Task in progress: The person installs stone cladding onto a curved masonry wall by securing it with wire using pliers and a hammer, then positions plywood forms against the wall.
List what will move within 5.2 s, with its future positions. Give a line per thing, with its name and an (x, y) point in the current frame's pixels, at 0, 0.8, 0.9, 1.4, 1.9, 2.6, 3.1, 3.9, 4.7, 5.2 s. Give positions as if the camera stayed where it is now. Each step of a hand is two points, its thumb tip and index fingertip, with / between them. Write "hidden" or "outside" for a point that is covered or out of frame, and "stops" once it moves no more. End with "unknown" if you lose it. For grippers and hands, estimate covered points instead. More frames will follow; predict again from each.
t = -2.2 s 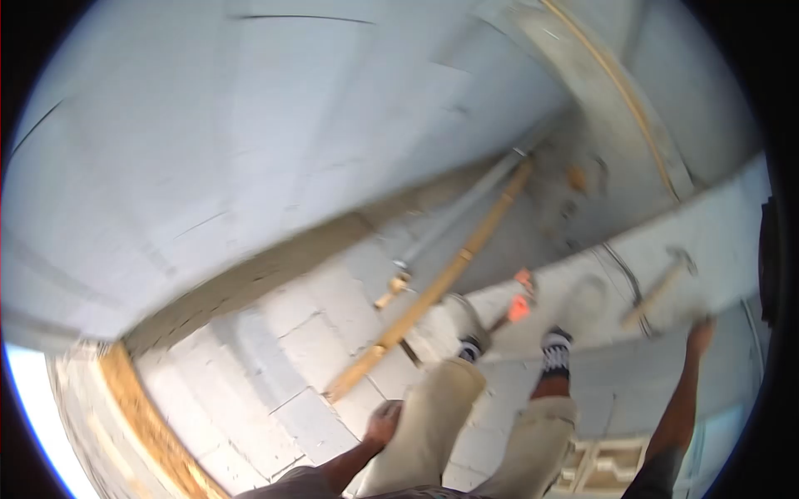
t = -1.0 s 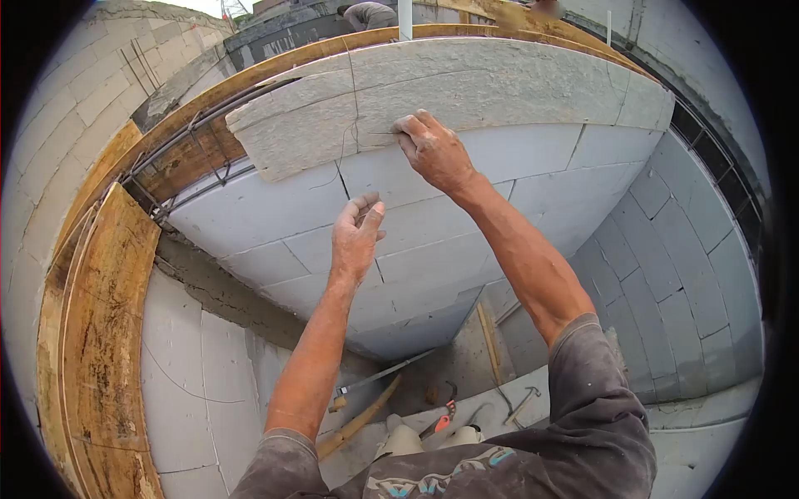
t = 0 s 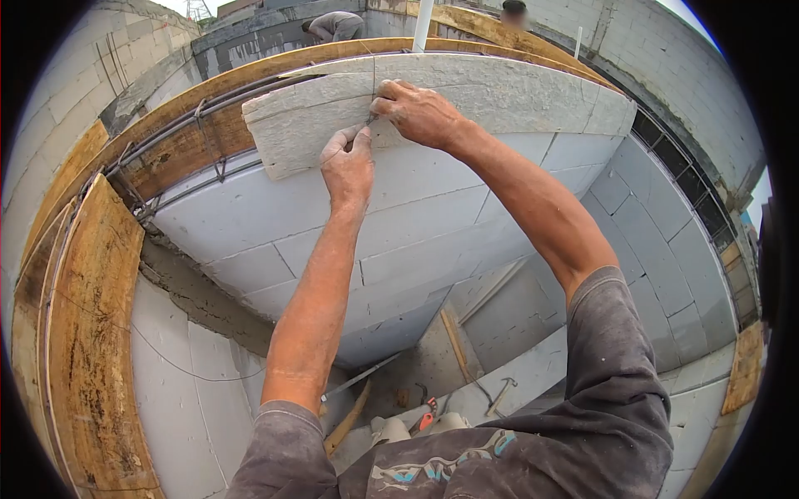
left hand: (366, 132)/(365, 132) (383, 140)/(364, 126) (376, 141)/(362, 125) (360, 141)/(365, 123) (345, 138)/(367, 120) (356, 133)/(366, 123) (351, 135)/(358, 121) (363, 135)/(362, 123) (364, 122)/(359, 117) (364, 118)/(363, 111)
right hand: (391, 110)/(377, 108) (389, 128)/(389, 117) (386, 129)/(388, 119) (374, 135)/(378, 133) (355, 129)/(357, 128) (358, 138)/(378, 129) (354, 129)/(381, 121) (386, 124)/(384, 110) (389, 119)/(387, 111) (378, 127)/(383, 116)

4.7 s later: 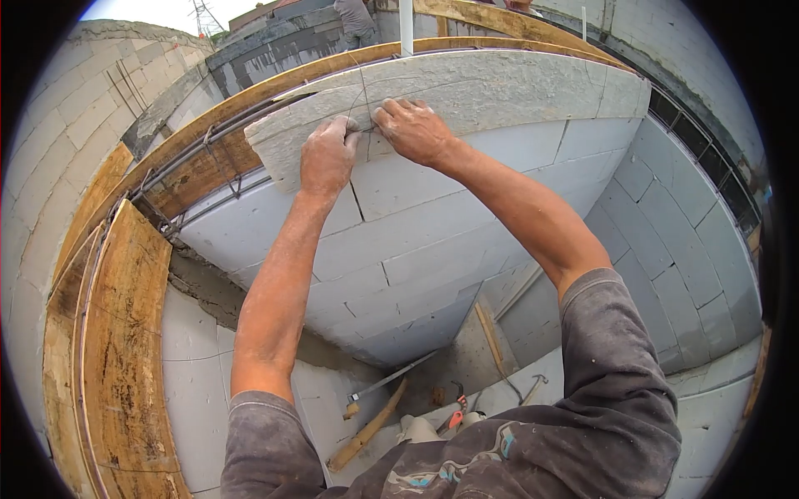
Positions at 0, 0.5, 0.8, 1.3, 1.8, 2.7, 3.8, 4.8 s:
thin metal tie wire: (368, 127) (367, 123) (367, 120) (371, 113) (386, 112) (368, 118) stops
left hand: (358, 133)/(354, 128) (358, 128)/(357, 122) (359, 128)/(357, 123) (367, 116)/(367, 110) (373, 112)/(375, 99) (375, 135)/(365, 140) (367, 139)/(362, 139) (365, 140)/(360, 137)
right hand: (384, 126)/(382, 118) (373, 135)/(378, 124) (371, 134)/(377, 124) (370, 125)/(379, 121) (368, 122)/(384, 125) (369, 121)/(382, 119) (376, 120)/(372, 106) (369, 113)/(363, 106)

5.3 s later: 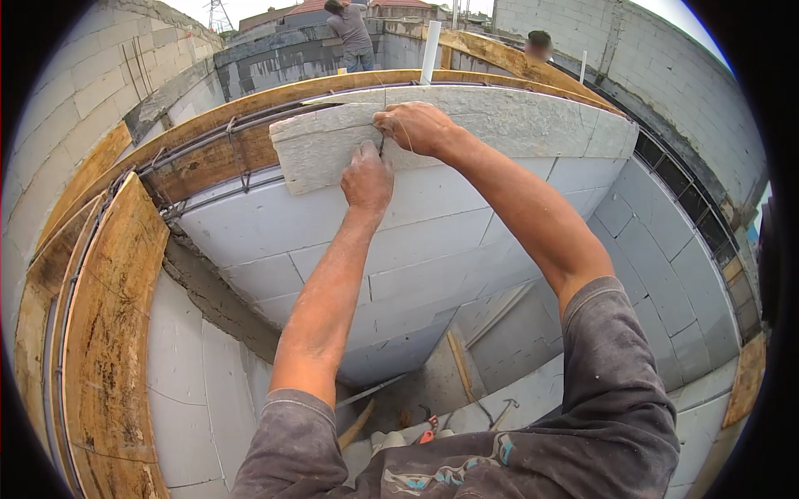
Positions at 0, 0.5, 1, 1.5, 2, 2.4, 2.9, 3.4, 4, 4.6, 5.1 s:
left hand: (384, 155)/(372, 153) (383, 158)/(371, 152) (386, 158)/(371, 152) (387, 159)/(372, 151) (387, 157)/(376, 153) (389, 148)/(379, 152) (389, 157)/(377, 152) (371, 187)/(386, 141) (378, 179)/(381, 137) (372, 178)/(380, 135) (345, 155)/(361, 131)
right hand: (386, 126)/(383, 126) (394, 133)/(383, 128) (398, 136)/(389, 128) (396, 131)/(392, 127) (426, 72)/(422, 73) (407, 81)/(394, 85) (388, 143)/(387, 140) (396, 150)/(404, 154) (373, 155)/(376, 152) (384, 152)/(388, 166) (371, 139)/(385, 143)

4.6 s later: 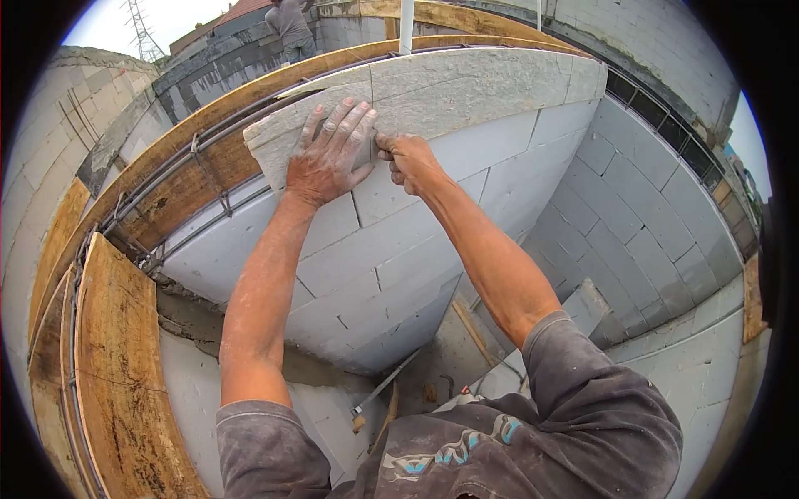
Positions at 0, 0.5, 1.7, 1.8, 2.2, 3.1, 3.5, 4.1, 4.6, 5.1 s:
thin metal tie wire: (376, 137) (375, 115) hidden hidden hidden hidden hidden (559, 83) stops
left hand: (372, 166)/(374, 117) (338, 147)/(358, 116) unknown
right hand: (377, 135)/(385, 150) (361, 123)/(376, 125) unknown

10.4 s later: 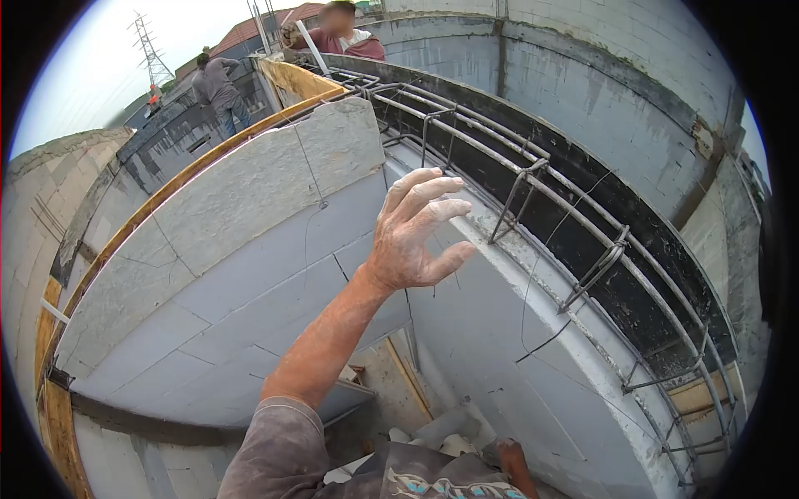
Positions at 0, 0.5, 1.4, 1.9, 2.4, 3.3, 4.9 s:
left hand: (473, 246)/(465, 208) (227, 165)/(205, 157) (244, 177)/(210, 170) (217, 160)/(210, 167) (215, 160)/(210, 165) (224, 160)/(210, 167) unknown
right hand: (495, 447)/(497, 446) (445, 348)/(445, 350) (331, 170)/(336, 167) (328, 172)/(337, 169) (333, 176)/(341, 173) (337, 177)/(343, 175) unknown

